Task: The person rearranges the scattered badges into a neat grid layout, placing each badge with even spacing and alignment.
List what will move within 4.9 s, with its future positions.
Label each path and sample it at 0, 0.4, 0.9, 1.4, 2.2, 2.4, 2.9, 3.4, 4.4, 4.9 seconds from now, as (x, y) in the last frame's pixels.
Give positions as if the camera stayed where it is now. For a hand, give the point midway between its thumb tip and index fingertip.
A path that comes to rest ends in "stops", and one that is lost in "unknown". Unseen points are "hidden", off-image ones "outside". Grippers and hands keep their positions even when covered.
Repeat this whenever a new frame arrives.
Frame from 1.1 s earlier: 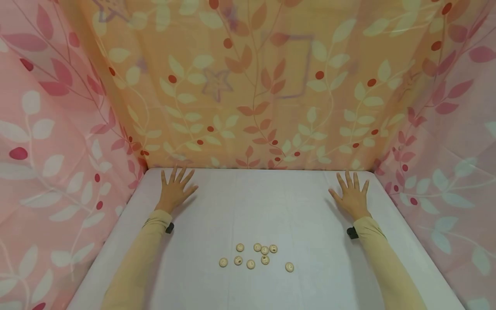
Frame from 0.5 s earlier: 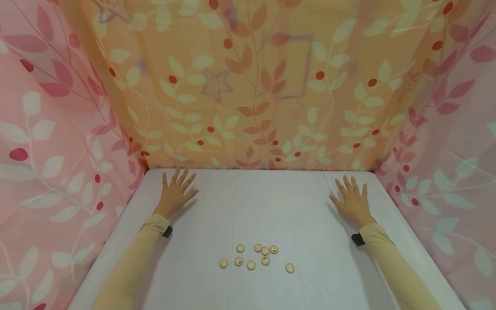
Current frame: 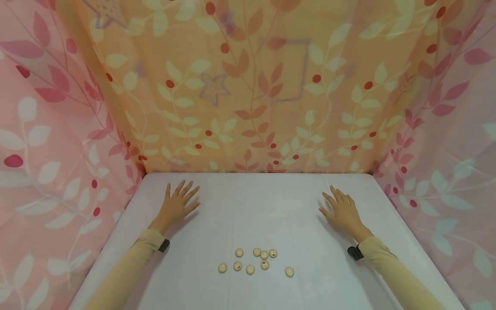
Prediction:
round cream badge: (290, 271) (290, 271) (290, 271) (290, 271) (290, 271) (290, 271) (289, 272) (289, 272) (291, 235) (295, 218)
left hand: (196, 197) (200, 205) (206, 218) (209, 236) (219, 267) stops
right hand: (322, 203) (304, 216) (297, 228) (295, 246) (290, 269) (289, 273) (288, 276) (288, 276) (291, 238) (295, 220)

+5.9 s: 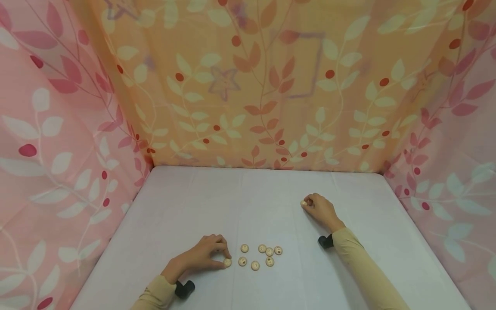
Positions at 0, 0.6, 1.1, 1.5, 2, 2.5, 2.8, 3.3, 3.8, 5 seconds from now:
round cream badge with dark mark: (278, 251) (278, 251) (278, 251) (278, 251) (278, 251) (278, 250) (278, 250) (278, 250) (283, 242) (310, 216)
right hand: (304, 205) (302, 205) (291, 215) (283, 227) (276, 242) (276, 251) (276, 253) (276, 251) (281, 245) (310, 217)

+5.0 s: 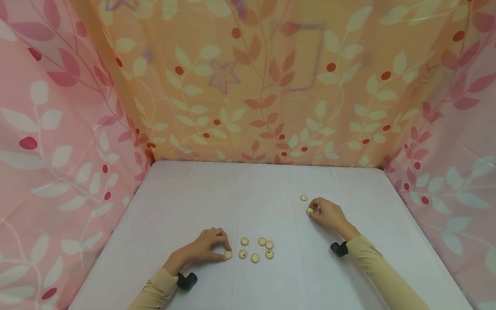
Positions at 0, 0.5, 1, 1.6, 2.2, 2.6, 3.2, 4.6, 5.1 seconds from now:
round cream badge with dark mark: (310, 210) (317, 203) (319, 200) stops
right hand: (309, 212) (317, 204) (320, 201) (321, 200) (321, 204) (318, 208) (307, 216) (269, 243) (268, 245)

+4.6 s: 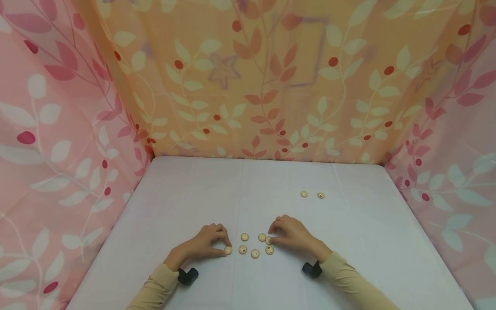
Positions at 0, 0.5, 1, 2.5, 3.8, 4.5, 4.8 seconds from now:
round cream badge: (269, 240) (269, 240) (269, 240) (294, 224) (332, 204) (337, 198) (337, 197)
right hand: (269, 239) (268, 242) (269, 242) (294, 227) (333, 205) (338, 200) (338, 198)

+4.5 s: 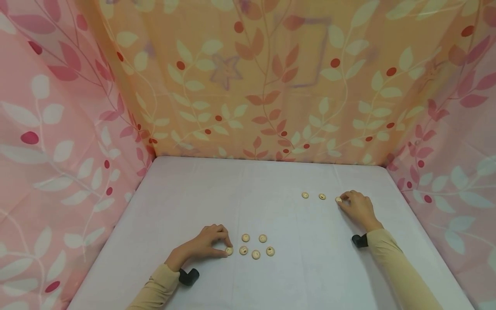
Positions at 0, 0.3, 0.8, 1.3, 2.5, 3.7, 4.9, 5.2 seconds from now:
right hand: (340, 201) (340, 199) (339, 199) (338, 200) (315, 212) (283, 235) (269, 255) (269, 255)

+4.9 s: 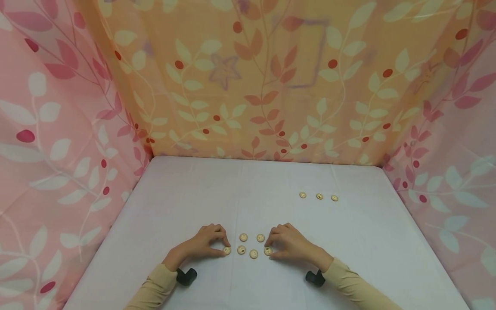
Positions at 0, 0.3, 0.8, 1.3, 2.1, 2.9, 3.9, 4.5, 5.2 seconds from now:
round cream badge with dark mark: (268, 251) (268, 251) (269, 250) (278, 241) (295, 224) (306, 213) (306, 209) stops
right hand: (267, 255) (267, 255) (268, 253) (276, 245) (295, 227) (305, 216) (305, 211) (302, 211) (288, 221)

